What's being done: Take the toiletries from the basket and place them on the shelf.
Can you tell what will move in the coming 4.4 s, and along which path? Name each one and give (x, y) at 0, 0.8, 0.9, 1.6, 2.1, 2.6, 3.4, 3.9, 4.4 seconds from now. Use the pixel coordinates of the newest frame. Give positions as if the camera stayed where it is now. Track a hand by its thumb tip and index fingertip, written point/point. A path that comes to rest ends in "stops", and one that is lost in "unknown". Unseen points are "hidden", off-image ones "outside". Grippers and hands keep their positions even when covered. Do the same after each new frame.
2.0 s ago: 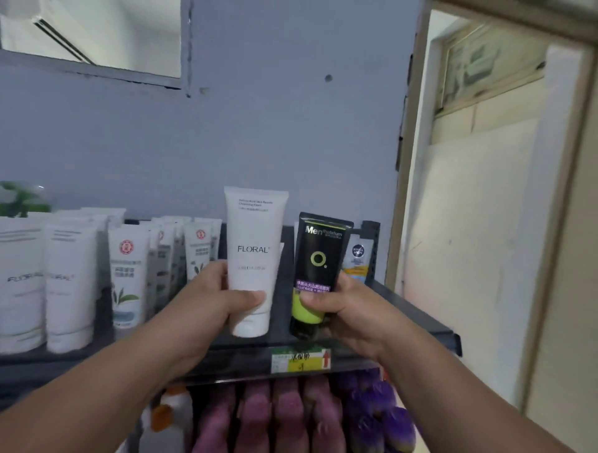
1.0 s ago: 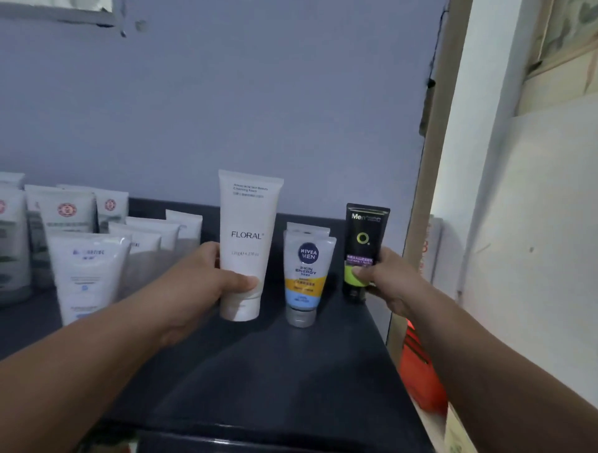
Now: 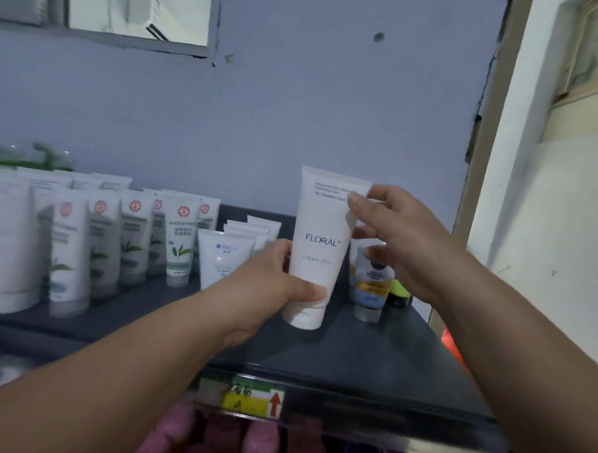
white FLORAL tube: (322, 248) (29, 176) (26, 153) outside (0, 212) (45, 233) (20, 235) (51, 237) (77, 235)
white green-tea leaf tube: (69, 252) (69, 252) (69, 252) (69, 252) (82, 261) (153, 244) (92, 240) stops
white green-tea leaf tube: (105, 245) (105, 245) (105, 245) (105, 245) (105, 245) (105, 245) (105, 251) (120, 248) (138, 258)
left hand: (326, 298)/(320, 256) outside outside outside (1, 201)/(4, 176) (48, 217)/(52, 196) (25, 221)/(33, 199) (56, 221)/(58, 202) (78, 224)/(85, 205)
right hand: (349, 192)/(350, 192) (23, 93)/(37, 96) (21, 69)/(39, 74) outside (70, 206)/(84, 207) (165, 214)/(170, 210) (100, 201)/(102, 201) (114, 201)/(121, 197) (112, 138)/(130, 157)

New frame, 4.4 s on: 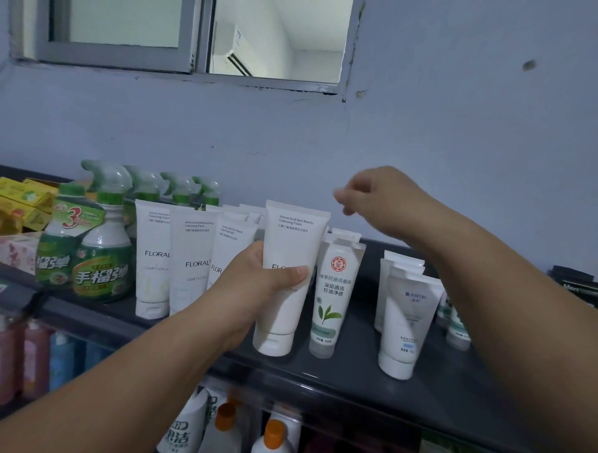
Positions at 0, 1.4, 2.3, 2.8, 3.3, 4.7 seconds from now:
white FLORAL tube: (288, 277) (285, 196) (288, 235) (286, 243) stops
left hand: (306, 273)/(303, 253) (229, 186)/(229, 186) (228, 195)/(230, 196) (228, 189)/(230, 177) (165, 189)/(158, 129) outside
right hand: (332, 192)/(338, 208) (286, 157)/(286, 160) (287, 213)/(282, 211) (263, 185)/(275, 179) (209, 184)/(221, 135) outside

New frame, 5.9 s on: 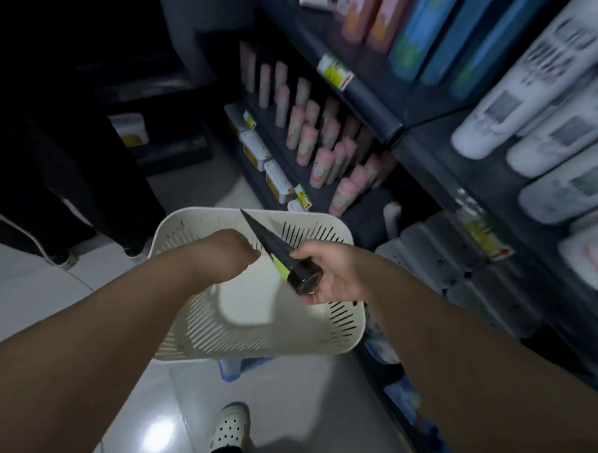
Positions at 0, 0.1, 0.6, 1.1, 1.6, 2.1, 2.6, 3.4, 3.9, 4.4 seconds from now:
black Men tube with orange band: (283, 254) (302, 230) hidden hidden hidden hidden hidden hidden hidden hidden
left hand: (261, 249)/(252, 261) (288, 227)/(288, 234) unknown
right hand: (290, 260)/(283, 266) (322, 240)/(296, 247) unknown

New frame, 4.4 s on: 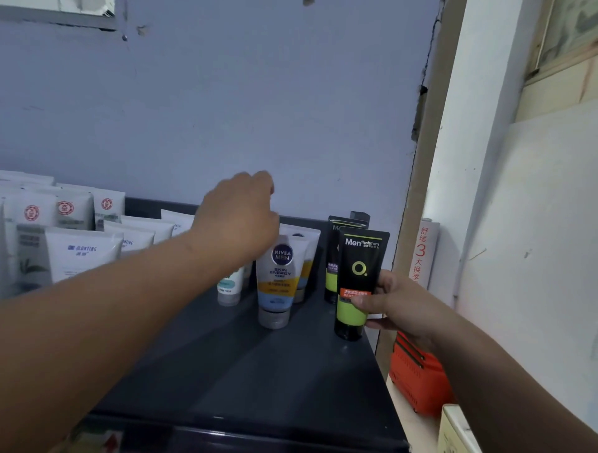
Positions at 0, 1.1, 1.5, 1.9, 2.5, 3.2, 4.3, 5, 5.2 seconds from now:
black Men tube with orange band: (358, 283) (343, 274) (332, 261) (304, 259) (242, 284) (211, 273) (211, 273) hidden hidden
Nivea Men tube with yellow band: (306, 260) (284, 233) (271, 239) (271, 239) (271, 239) hidden hidden hidden hidden
white tube with teal seaweed print: (230, 280) (230, 280) (230, 280) (207, 254) (192, 251) (168, 232) stops
left hand: (272, 204)/(269, 187) (281, 220)/(286, 219) (254, 194)/(248, 192) (224, 208)/(226, 207) (208, 203)/(211, 208) (175, 148)/(188, 129) outside outside outside
right hand: (348, 300)/(345, 282) (336, 293)/(335, 278) (326, 282)/(323, 266) (301, 288)/(294, 265) (247, 313)/(246, 290) (212, 191)/(223, 181) outside outside outside

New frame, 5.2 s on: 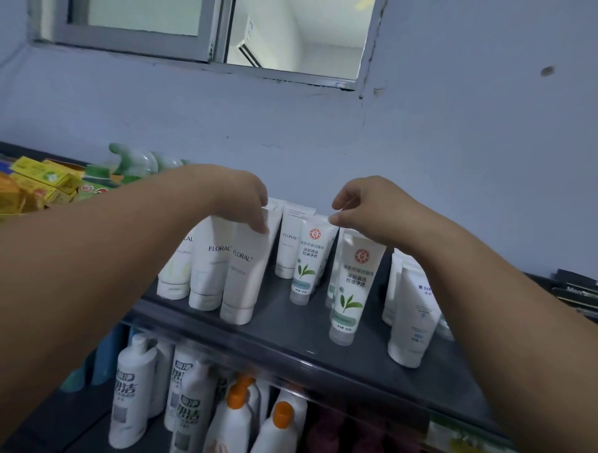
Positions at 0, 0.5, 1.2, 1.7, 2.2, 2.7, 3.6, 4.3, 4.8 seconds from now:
white FLORAL tube: (247, 264) (252, 268) (277, 263) (277, 263) (277, 263) (277, 263) (277, 263) (271, 268) (276, 237)
white FLORAL tube: hidden hidden (220, 206) (220, 206) (220, 206) (220, 206) (220, 206) (215, 196) (215, 192)
left hand: (271, 228)/(266, 202) (278, 220)/(275, 222) (275, 179)/(277, 178) (251, 180)/(253, 179) (246, 192)/(249, 202) (248, 204)/(249, 199) (252, 184)/(255, 185) (229, 201)/(227, 197) (225, 183)/(232, 183)
right hand: (330, 215)/(333, 206) (346, 231)/(347, 219) (317, 212)/(325, 208) (289, 193)/(293, 193) (279, 190)/(285, 191) (270, 204)/(278, 204) (267, 194)/(268, 189) (259, 214)/(263, 215) (278, 195)/(289, 194)

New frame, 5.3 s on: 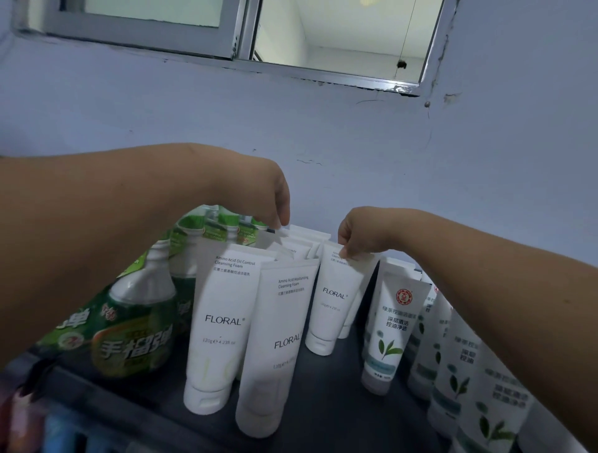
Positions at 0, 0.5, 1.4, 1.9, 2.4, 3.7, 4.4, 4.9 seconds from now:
white FLORAL tube: (335, 299) (340, 299) (343, 315) (343, 315) hidden hidden hidden hidden
white FLORAL tube: (276, 347) (276, 347) (276, 340) (342, 318) (337, 317) (337, 267) stops
white FLORAL tube: (221, 329) (221, 329) (221, 329) (221, 329) (221, 329) (327, 345) (337, 345) (323, 353)
white FLORAL tube: (280, 252) (280, 252) (279, 252) (271, 318) (269, 318) (265, 327) (260, 329) (246, 358)
left hand: (279, 225)/(286, 226) (274, 230)/(282, 231) (273, 247)/(283, 242) (267, 249)/(273, 243) (263, 247)/(276, 242) (268, 263)/(279, 266) (270, 250)/(275, 254) (260, 263)/(265, 268)
right hand: (341, 253)/(349, 250) (346, 251)/(345, 246) (303, 276)/(302, 269) (366, 267)/(373, 266) (344, 257)/(345, 243) (343, 273)/(356, 273) (349, 297)/(353, 292) (339, 302)/(341, 298)

